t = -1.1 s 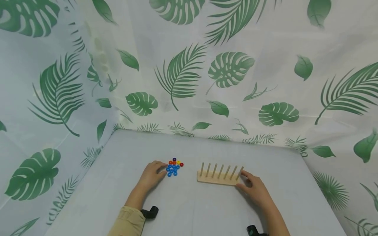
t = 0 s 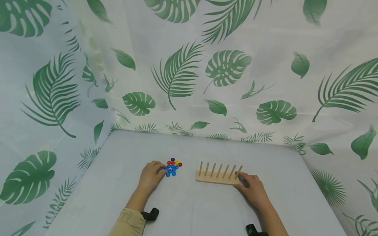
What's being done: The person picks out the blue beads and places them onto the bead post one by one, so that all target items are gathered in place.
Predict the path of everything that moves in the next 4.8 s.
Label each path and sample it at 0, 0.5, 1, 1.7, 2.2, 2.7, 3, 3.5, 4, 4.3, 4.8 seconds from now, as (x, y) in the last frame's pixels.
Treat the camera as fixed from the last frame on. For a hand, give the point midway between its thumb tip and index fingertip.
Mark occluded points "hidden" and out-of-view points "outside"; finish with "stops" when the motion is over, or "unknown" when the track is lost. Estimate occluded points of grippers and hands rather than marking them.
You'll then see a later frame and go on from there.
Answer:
blue bead: (166, 168) (166, 168) (168, 163) (191, 158) (200, 160) (201, 160) (202, 162) (200, 166) (200, 170) stops
left hand: (173, 169) (173, 169) (175, 164) (198, 158) (206, 160) (208, 161) (208, 163) (207, 166) (207, 170) stops

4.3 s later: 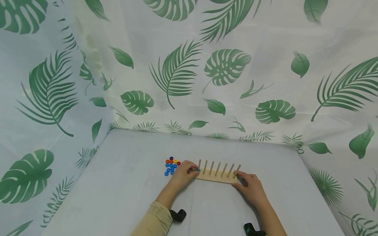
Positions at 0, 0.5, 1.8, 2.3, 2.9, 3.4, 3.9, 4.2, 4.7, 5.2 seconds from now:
left hand: (205, 170) (205, 171) (204, 167) (190, 162) (175, 166) (174, 171) stops

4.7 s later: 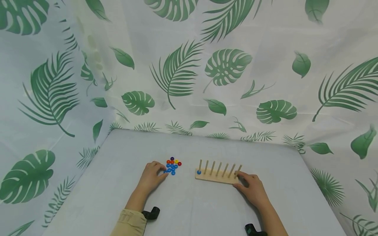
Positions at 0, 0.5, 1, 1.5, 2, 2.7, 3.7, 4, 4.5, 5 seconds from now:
blue bead: (166, 172) (166, 171) (168, 166) (177, 158) (189, 156) (200, 158) (201, 164) (200, 166) (199, 170) (199, 171)
left hand: (173, 172) (173, 171) (176, 167) (185, 159) (198, 156) (208, 158) (208, 164) (208, 166) (207, 168) (207, 170)

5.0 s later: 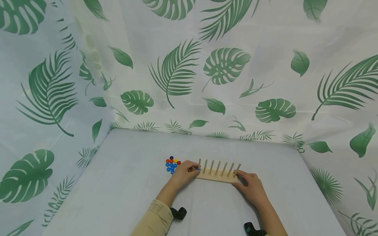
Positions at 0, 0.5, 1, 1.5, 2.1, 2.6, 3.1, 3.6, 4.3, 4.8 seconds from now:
left hand: (206, 169) (206, 169) (203, 166) (186, 159) (175, 164) (176, 167) stops

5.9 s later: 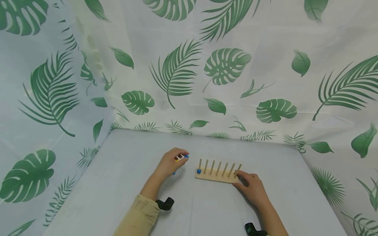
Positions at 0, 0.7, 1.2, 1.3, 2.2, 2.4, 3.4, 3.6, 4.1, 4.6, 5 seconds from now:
blue bead: (187, 156) (200, 157) (200, 160) (200, 160) (199, 166) stops
left hand: (195, 156) (208, 157) (209, 159) (209, 160) (208, 165) (207, 166) (208, 168) (209, 169) (206, 166) (193, 161) (181, 162)

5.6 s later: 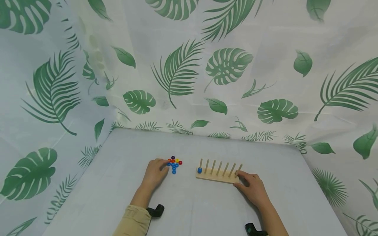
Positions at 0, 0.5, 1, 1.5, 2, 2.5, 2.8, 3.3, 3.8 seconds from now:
blue bead: (168, 164) (168, 166) (169, 167) (168, 167) (169, 166) (172, 163) (176, 158) (189, 153) (197, 155)
left hand: (175, 164) (175, 165) (176, 166) (177, 167) (176, 165) (180, 162) (184, 158) (197, 153) (205, 155)

